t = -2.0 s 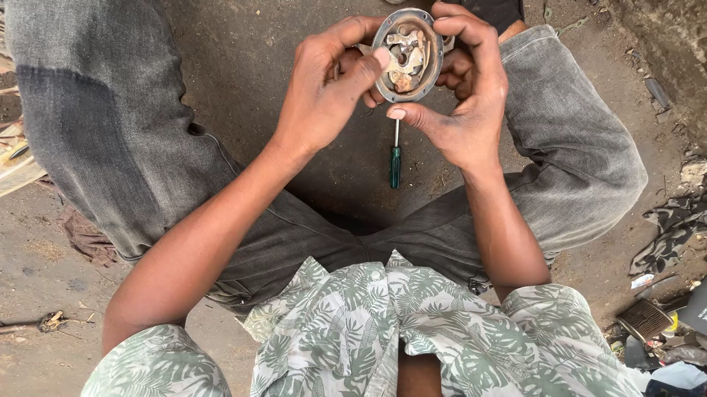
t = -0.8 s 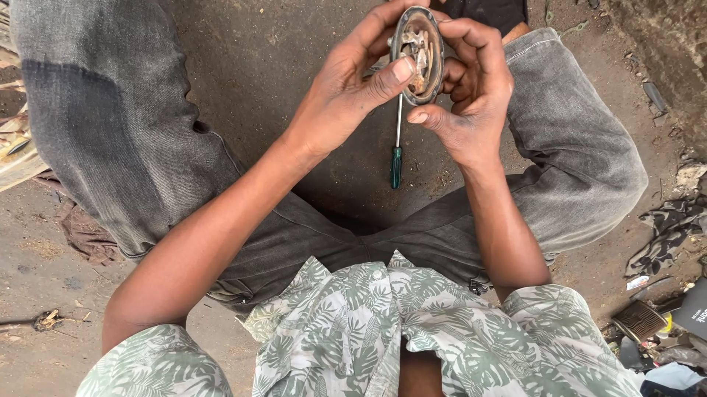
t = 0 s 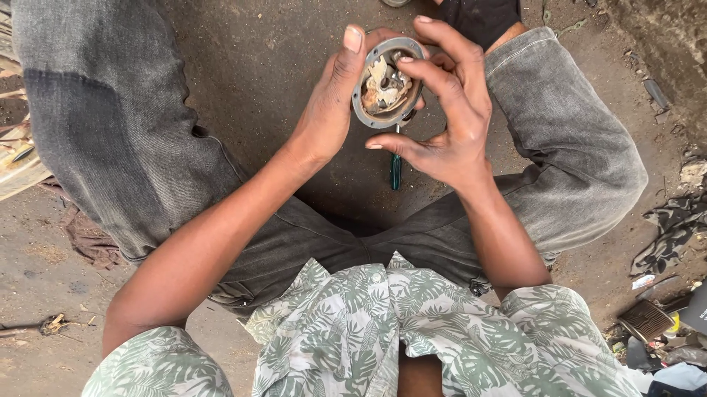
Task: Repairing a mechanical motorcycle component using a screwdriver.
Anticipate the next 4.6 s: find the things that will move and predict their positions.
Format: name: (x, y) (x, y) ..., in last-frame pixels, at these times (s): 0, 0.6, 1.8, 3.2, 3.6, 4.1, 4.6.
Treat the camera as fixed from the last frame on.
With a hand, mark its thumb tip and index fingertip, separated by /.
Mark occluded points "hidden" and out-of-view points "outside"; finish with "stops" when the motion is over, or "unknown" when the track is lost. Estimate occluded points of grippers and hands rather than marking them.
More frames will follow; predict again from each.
round metal horn housing: (388, 83) (395, 86) (396, 93) (393, 93) (396, 95) (401, 100) (401, 105)
left hand: (343, 44)/(417, 55) (351, 56)/(417, 54) (356, 61)/(426, 67) (359, 64)/(418, 63) (364, 68)/(423, 67) (377, 77)/(429, 74) (379, 79)/(425, 86)
right hand: (362, 147)/(402, 64) (366, 140)/(414, 72) (369, 154)/(416, 87) (394, 113)/(414, 78) (410, 105)/(418, 80) (414, 109)/(439, 54) (404, 119)/(416, 56)

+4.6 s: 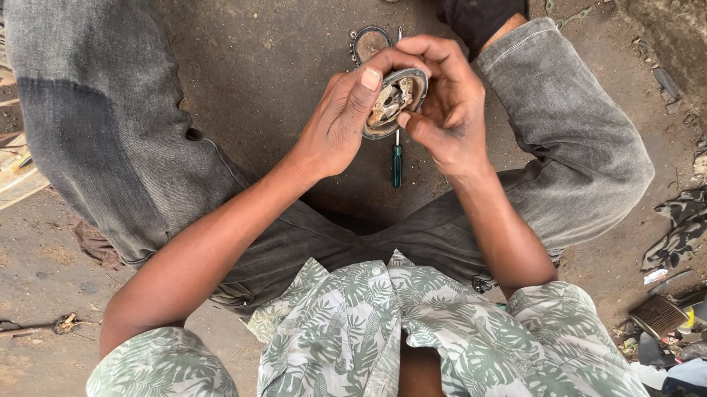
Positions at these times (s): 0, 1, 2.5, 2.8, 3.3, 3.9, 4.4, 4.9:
round metal horn housing: (394, 103) (391, 99) (361, 23) outside outside outside (331, 9) (332, 10)
long green-handled screwdriver: (397, 139) (397, 139) (395, 111) (418, 66) (444, 77) (550, 92) (538, 95) (529, 95)
left hand: (368, 77)/(418, 83) (357, 69)/(419, 77) outside outside outside outside outside outside
right hand: (398, 116)/(408, 52) (398, 115)/(411, 53) (392, 106)/(394, 104) (406, 62)/(389, 60) (460, 144)/(481, 28) (676, 166)/(625, 136) (674, 153)/(618, 123) (669, 158)/(606, 126)

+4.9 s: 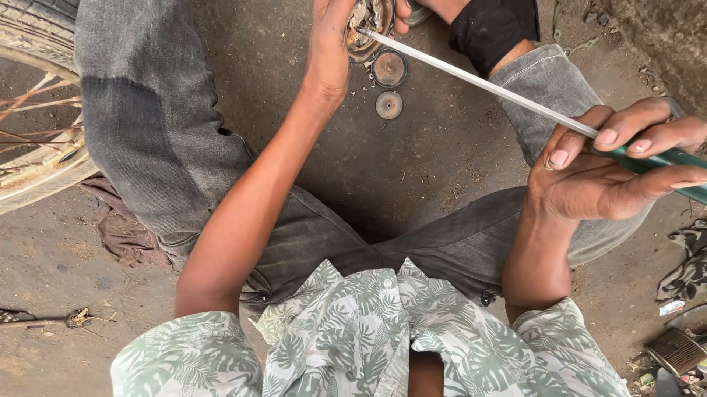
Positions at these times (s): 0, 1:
right hand: (692, 183)/(629, 148) (698, 153)/(643, 131)

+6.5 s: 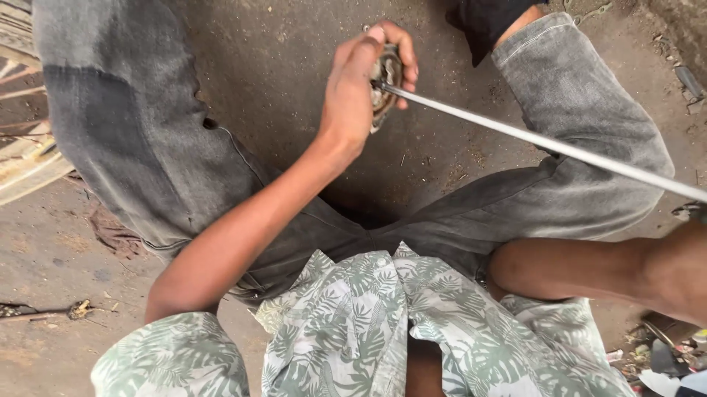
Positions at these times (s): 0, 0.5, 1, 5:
round metal horn housing: (383, 85) (393, 96) (401, 101) (361, 53)
long green-handled screwdriver: hidden hidden (565, 202) (548, 81)
left hand: (376, 27)/(405, 63) (390, 44)/(417, 82) (402, 45)/(424, 86) (341, 10)/(378, 28)

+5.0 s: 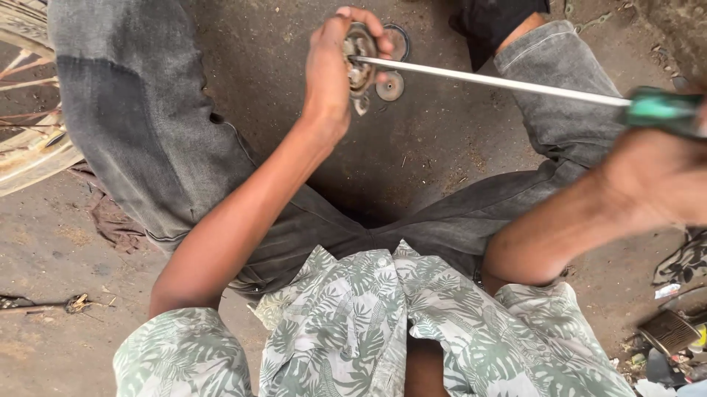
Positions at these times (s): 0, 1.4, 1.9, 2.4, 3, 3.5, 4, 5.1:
round metal horn housing: (359, 60) hidden hidden hidden hidden (356, 19) (341, 14) hidden
long green-handled screwdriver: (541, 89) (383, 50) (364, 55) (376, 49) (395, 124) (393, 121) (379, 115) (385, 134)
small metal screw: hidden hidden hidden hidden hidden hidden (355, 40) (343, 64)
right hand: (671, 133)/(657, 121) (457, 84)/(442, 66) (418, 98)/(412, 76) (418, 83)/(426, 80) (375, 114)/(393, 114) (382, 101)/(384, 97) (373, 109)/(378, 103) (368, 112)/(376, 108)

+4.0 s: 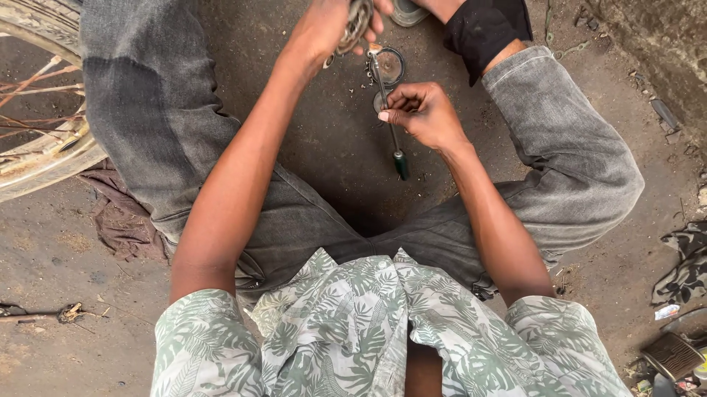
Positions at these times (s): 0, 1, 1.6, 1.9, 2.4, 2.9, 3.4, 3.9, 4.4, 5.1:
round metal horn housing: (355, 24) hidden (331, 35) (333, 36) (348, 40) (377, 70) (402, 63) (405, 64) (410, 63) (425, 48)
long green-handled screwdriver: (390, 121) (390, 141) stops
small metal screw: (373, 47) (353, 72) (359, 75) (360, 73) (360, 73) hidden hidden hidden hidden hidden
right hand: (380, 117)/(385, 111) (372, 120)/(380, 117) (381, 127)/(382, 115) (385, 121)/(383, 107) (382, 80)/(384, 81) (378, 102)/(376, 94) (407, 96)/(417, 92) (409, 97)/(420, 90) (412, 92)/(420, 83) (423, 83)/(436, 83)

